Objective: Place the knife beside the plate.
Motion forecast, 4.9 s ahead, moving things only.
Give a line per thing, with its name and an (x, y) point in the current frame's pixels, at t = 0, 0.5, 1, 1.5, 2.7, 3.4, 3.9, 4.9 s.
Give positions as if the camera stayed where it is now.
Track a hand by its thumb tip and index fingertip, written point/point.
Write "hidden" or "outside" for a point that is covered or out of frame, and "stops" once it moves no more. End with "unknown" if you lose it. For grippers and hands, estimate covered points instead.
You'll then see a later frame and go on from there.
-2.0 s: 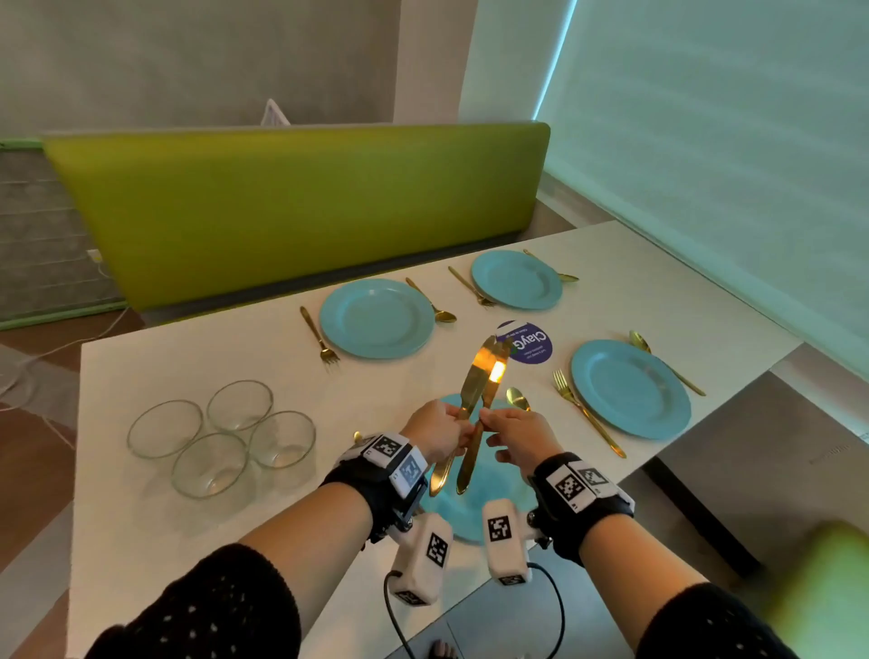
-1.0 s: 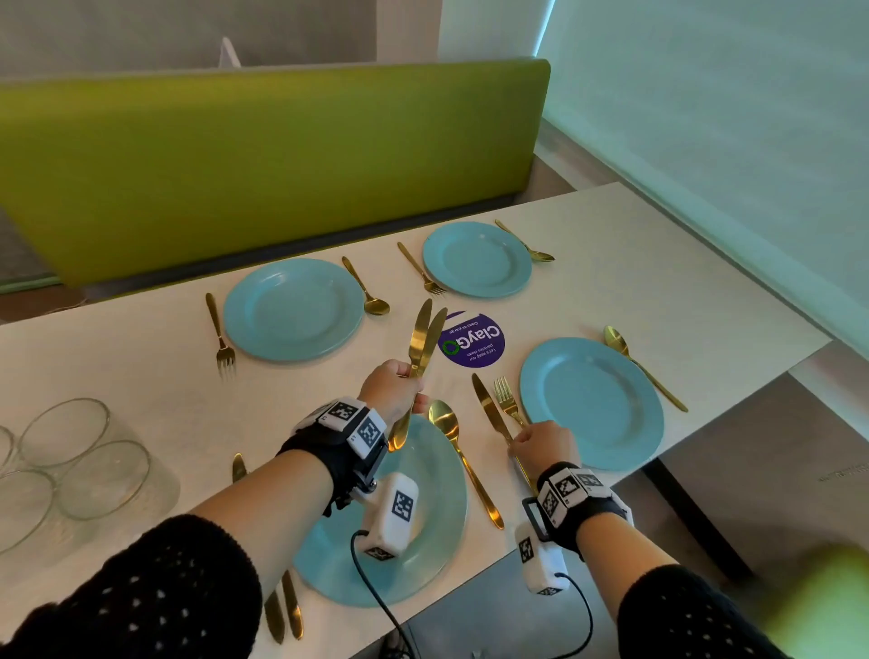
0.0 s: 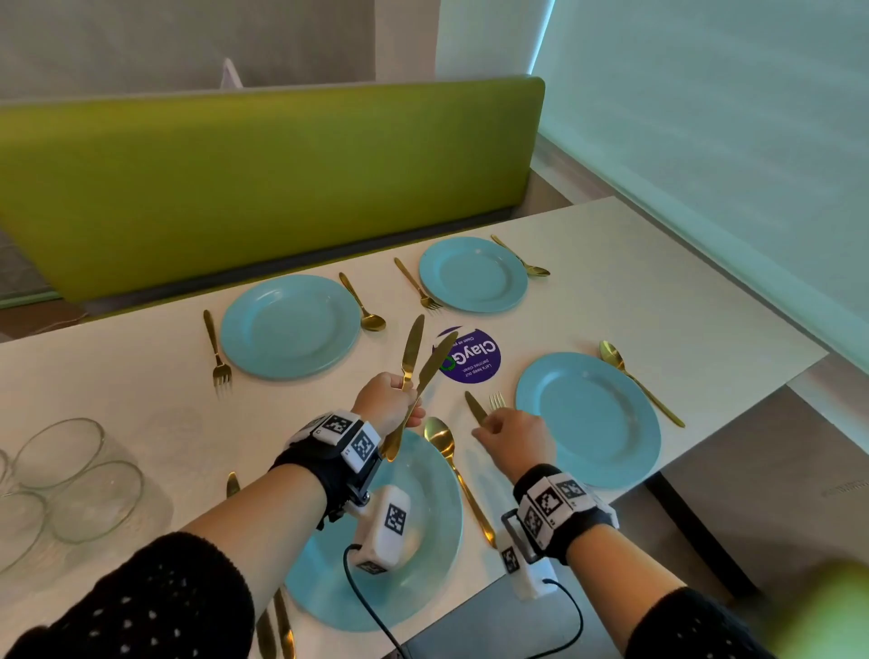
gold table knife: (420, 389) (384, 397) (379, 361) (404, 275) (397, 276) (411, 297) stops
gold table knife: (405, 380) (365, 385) (335, 331) (293, 281) (290, 288) (277, 336) (205, 342) (195, 340)
left hand: (414, 386)/(417, 386) (372, 403)/(381, 397) (338, 337)/(346, 332) (292, 285)/(299, 284) (291, 289)/(295, 287) (284, 339)/(283, 325) (123, 315)/(127, 315) (49, 300)/(55, 299)
right hand: (478, 427)/(485, 427) (381, 429)/(373, 427) (389, 360)/(389, 362) (410, 287)/(421, 291) (402, 281)/(411, 286) (290, 338)/(288, 343) (211, 346)/(216, 351) (205, 345)/(213, 350)

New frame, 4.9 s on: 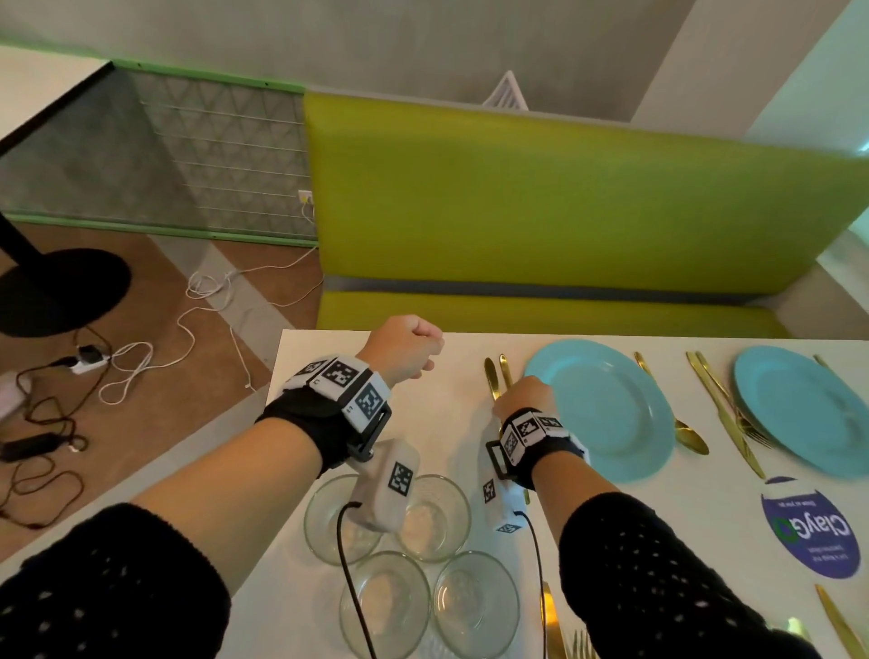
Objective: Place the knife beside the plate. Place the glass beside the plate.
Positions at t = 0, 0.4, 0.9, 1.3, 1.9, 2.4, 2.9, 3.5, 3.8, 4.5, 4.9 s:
gold table knife: (496, 391) (497, 389) (505, 422) stops
clear drinking glass: (384, 605) (384, 605) (384, 605) (384, 605) (384, 605) (382, 608) (385, 603) (672, 566) (799, 514) (839, 488) (859, 501)
clear drinking glass: (475, 603) (475, 603) (475, 603) (475, 603) (475, 603) (470, 594) (471, 577) (753, 529) outside outside outside
left hand: (439, 338)/(444, 338) (438, 339)/(444, 339) (458, 354)/(464, 353) (554, 473)/(557, 465) outside (422, 650)/(351, 577) (417, 644)/(358, 573) (695, 631)/(622, 521) (820, 570)/(746, 487) (862, 532)/(789, 463) outside/(814, 479)
right hand: (508, 402)/(509, 407) (512, 394)/(510, 400) (530, 396)/(536, 409) (563, 509)/(573, 515) outside/(530, 589) outside/(498, 548) (442, 643)/(479, 558) (722, 583)/(770, 537) outside outside outside

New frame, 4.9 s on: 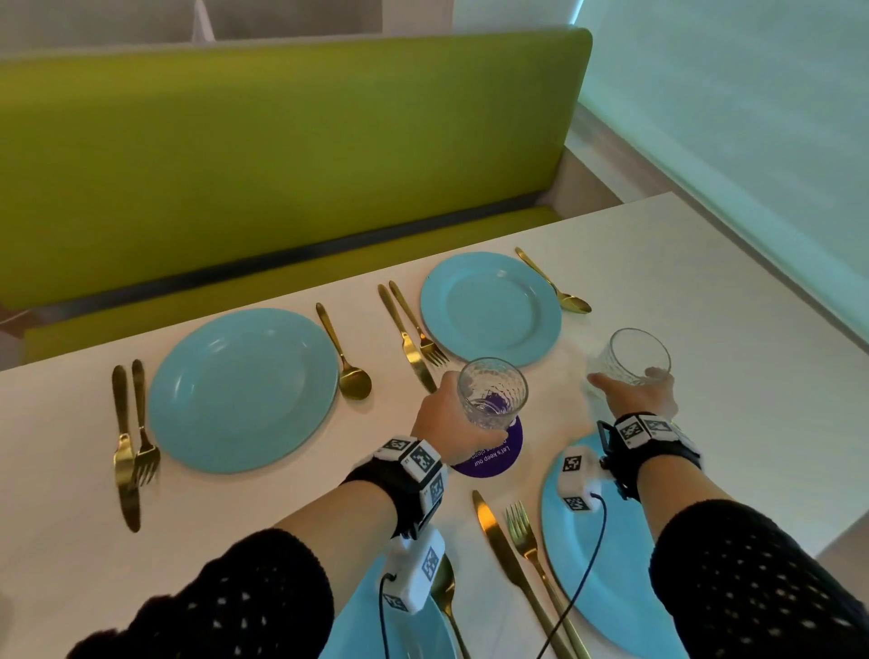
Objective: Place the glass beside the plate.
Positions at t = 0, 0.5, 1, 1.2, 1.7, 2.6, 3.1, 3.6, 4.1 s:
clear drinking glass: (490, 394) (513, 412) (507, 420) stops
clear drinking glass: outside outside outside outside outside outside (60, 545) (173, 525) (195, 535)
clear drinking glass: outside outside outside outside outside outside (292, 496) (379, 480) (394, 485)
left hand: (508, 432)/(469, 382) (525, 450)/(490, 392) (463, 465)/(433, 415) (332, 518)/(331, 493) outside outside (98, 597)/(73, 507) (202, 576)/(174, 487) (222, 583)/(197, 499)
right hand: (593, 371)/(644, 371) (594, 391)/(661, 383) (600, 401)/(671, 382) (484, 446)/(527, 408) outside/(26, 557) outside (259, 524)/(335, 466) (348, 504)/(416, 461) (361, 510)/(428, 467)

